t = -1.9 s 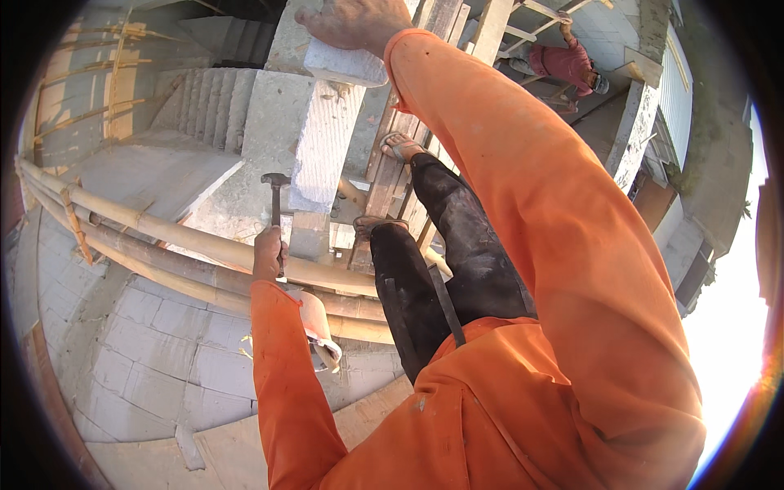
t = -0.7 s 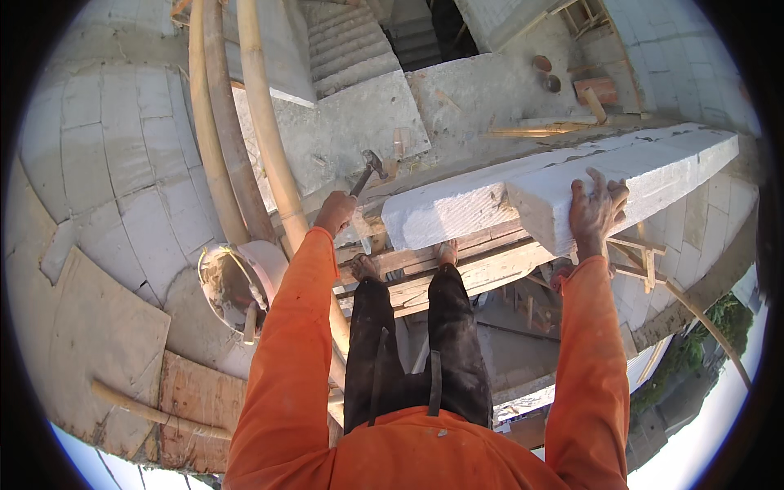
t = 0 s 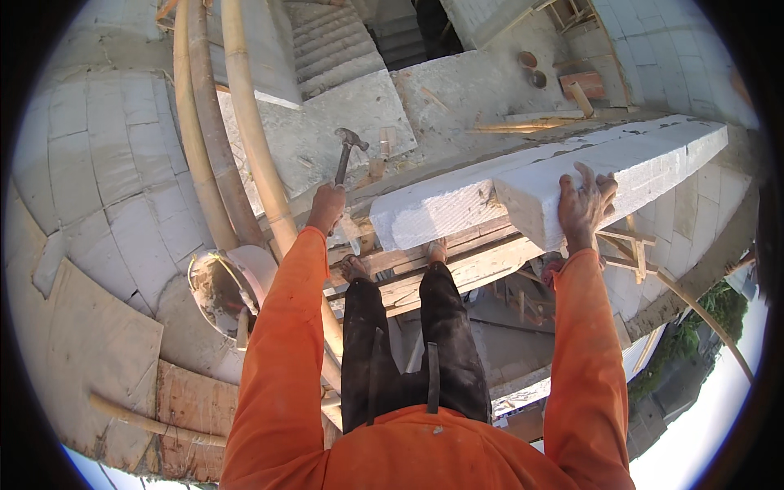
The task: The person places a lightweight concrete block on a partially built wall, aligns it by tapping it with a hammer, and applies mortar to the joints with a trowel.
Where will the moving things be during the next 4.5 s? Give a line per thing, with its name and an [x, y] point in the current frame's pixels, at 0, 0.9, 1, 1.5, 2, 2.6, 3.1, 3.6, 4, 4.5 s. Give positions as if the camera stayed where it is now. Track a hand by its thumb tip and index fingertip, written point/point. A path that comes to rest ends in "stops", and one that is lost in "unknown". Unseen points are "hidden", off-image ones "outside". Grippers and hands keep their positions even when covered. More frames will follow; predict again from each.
claw hammer: [344, 157] [375, 189] [369, 180] [371, 185] [393, 202] [452, 191] [513, 184] [508, 181] [491, 178] [487, 178]
left hand: [344, 194]/[343, 202] [357, 213]/[353, 220] [354, 210]/[352, 217] [346, 212]/[344, 220] [345, 222]/[345, 220] [387, 204]/[387, 201] [449, 194]/[442, 200] [449, 199]/[444, 204] [451, 206]/[445, 210] [453, 216]/[446, 200]
right hand: [565, 181]/[578, 166] [563, 179]/[577, 166] [562, 179]/[577, 165] [559, 175]/[574, 164] [557, 165]/[572, 158] [573, 180]/[600, 174] [569, 181]/[598, 174] [570, 183]/[599, 176] [574, 186]/[605, 178] [574, 188]/[607, 180]

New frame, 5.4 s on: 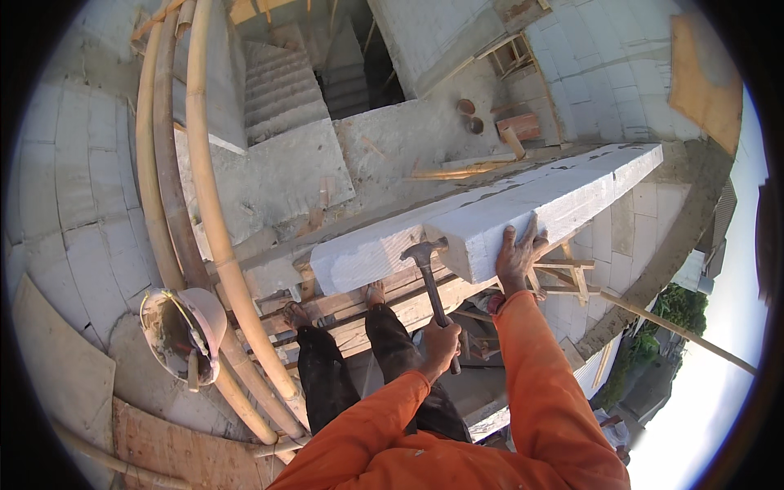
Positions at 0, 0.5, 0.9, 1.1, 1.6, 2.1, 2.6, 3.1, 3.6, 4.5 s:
claw hammer: [430, 282] [416, 284] [295, 364] [263, 396] [246, 386] [254, 384] [254, 384] [254, 384] [254, 384] hidden
mortar trowel with wooden handle: [192, 361] [192, 361] [192, 361] [192, 361] [192, 361] [192, 361] [181, 345] [188, 344] [207, 350] [355, 209]
left hand: [458, 327]/[451, 326] [426, 338]/[421, 337] [310, 386]/[307, 385] [287, 403]/[288, 406] [256, 375]/[262, 377] [219, 389]/[216, 387] [177, 368]/[175, 353] [201, 363]/[195, 346] [239, 402]/[226, 388] [314, 237]/[306, 222]
right hand: [507, 225]/[537, 216] [512, 224]/[541, 215] [534, 203]/[553, 196] [540, 191]/[555, 184] [540, 196]/[555, 192] [547, 198]/[560, 193] [534, 212]/[551, 205] [521, 221]/[543, 212] [496, 237]/[520, 225] [581, 187]/[593, 187]

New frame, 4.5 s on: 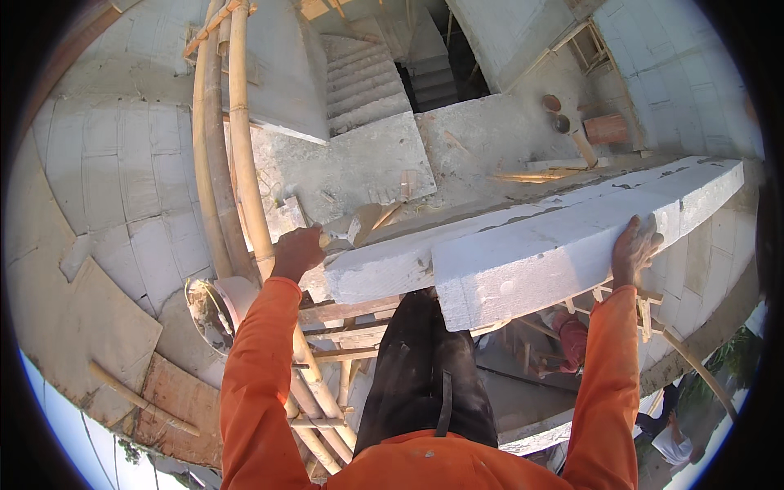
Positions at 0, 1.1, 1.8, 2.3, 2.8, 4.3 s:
mortar trowel with wooden handle: [358, 228] [600, 188] [583, 188] [580, 168] [630, 180] [682, 161]
left hand: [320, 251]/[318, 235] [564, 187]/[560, 181] [546, 187]/[541, 178] [545, 173]/[538, 166] [597, 176]/[594, 167] [665, 154]/[660, 150]
right hand: [637, 217]/[655, 217] [609, 232]/[636, 227] [606, 236]/[624, 222] [702, 199]/[711, 198] [698, 188]/[707, 191] [683, 197]/[697, 196]

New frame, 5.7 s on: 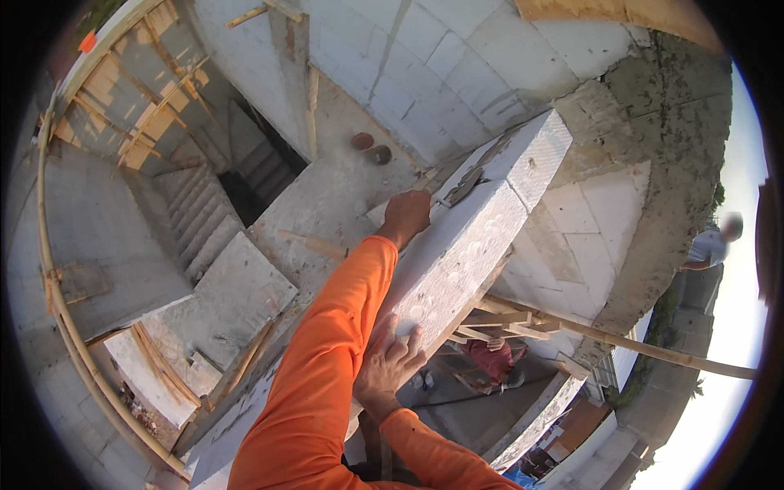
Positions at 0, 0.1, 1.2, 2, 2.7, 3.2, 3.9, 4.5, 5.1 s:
mortar trowel with wooden handle: [458, 190] [457, 196] [468, 192] [273, 370] [327, 315] [197, 371] [211, 445] outside [304, 467]
left hand: [415, 213]/[419, 201] [412, 216]/[419, 204] [424, 213]/[427, 203] [245, 379]/[245, 374] [279, 338]/[281, 320] [210, 428]/[202, 417] [254, 483]/[244, 478] outside [341, 470]/[336, 467]
right hand: [357, 344]/[394, 320] [357, 344]/[395, 320] [361, 340]/[399, 315] [384, 325]/[413, 302] [362, 330]/[396, 306] [344, 326]/[378, 300] [351, 328]/[396, 302] [364, 305]/[407, 288] [365, 289]/[405, 277]

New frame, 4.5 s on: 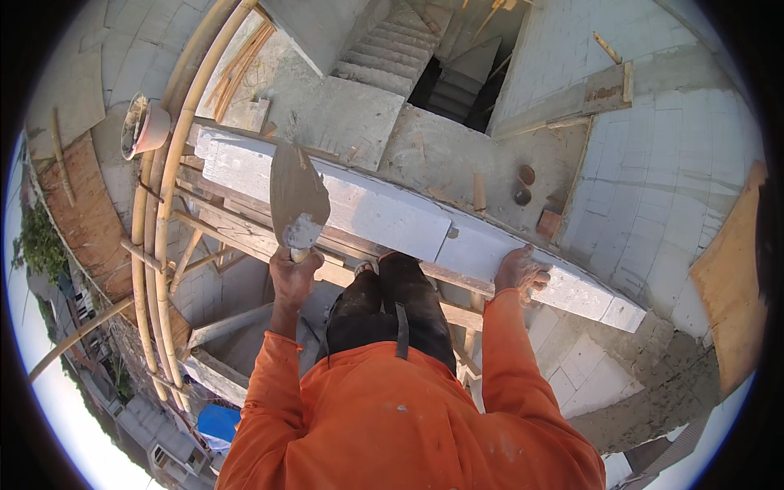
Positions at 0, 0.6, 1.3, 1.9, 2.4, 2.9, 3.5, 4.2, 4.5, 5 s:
mortar trowel with wooden handle: [298, 206] [323, 253] [437, 244] [368, 231] [363, 213] [329, 205] [345, 209] [364, 212] [358, 204] [350, 207]
left hand: [315, 254]/[311, 245] [351, 289]/[343, 283] [460, 272]/[455, 264] [406, 263]/[395, 254] [394, 243]/[384, 237] [364, 226]/[357, 223] [371, 229]/[366, 227] [383, 244]/[375, 236] [373, 232]/[375, 230] [371, 243]/[369, 237]
right hand: [531, 247]/[548, 269] [546, 243]/[553, 264] [555, 237]/[567, 249] [541, 233]/[557, 236] [393, 170]/[413, 150] [393, 175]/[410, 158] [391, 177]/[409, 160] [393, 179]/[411, 166] [396, 179]/[415, 166] [391, 181]/[408, 167]

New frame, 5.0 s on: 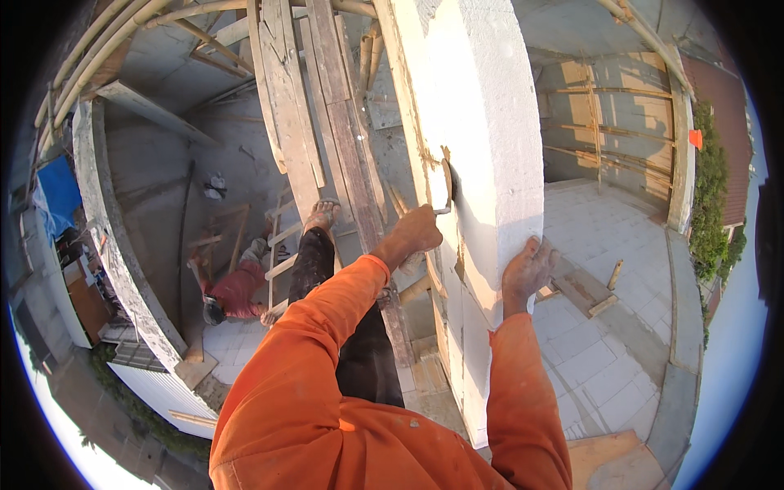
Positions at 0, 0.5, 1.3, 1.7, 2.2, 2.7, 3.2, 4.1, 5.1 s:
mortar trowel with wooden handle: [447, 186] [407, 223] [460, 316] [422, 365] [457, 386] [454, 336] [434, 280] [443, 325] [504, 295]
left hand: [429, 236]/[425, 224] [401, 255]/[391, 240] [439, 362]/[434, 343] [416, 379]/[414, 371] [454, 410]/[452, 406] [450, 371]/[448, 362] [435, 328]/[429, 315] [442, 341]/[435, 327] [446, 323]/[461, 295]
right hand: [535, 239]/[539, 239] [532, 237]/[538, 238] [535, 232]/[547, 227] [536, 344]/[554, 328] [511, 367]/[525, 350] [510, 364]/[524, 350] [506, 361]/[521, 349] [510, 364]/[522, 349] [436, 391]/[454, 389]

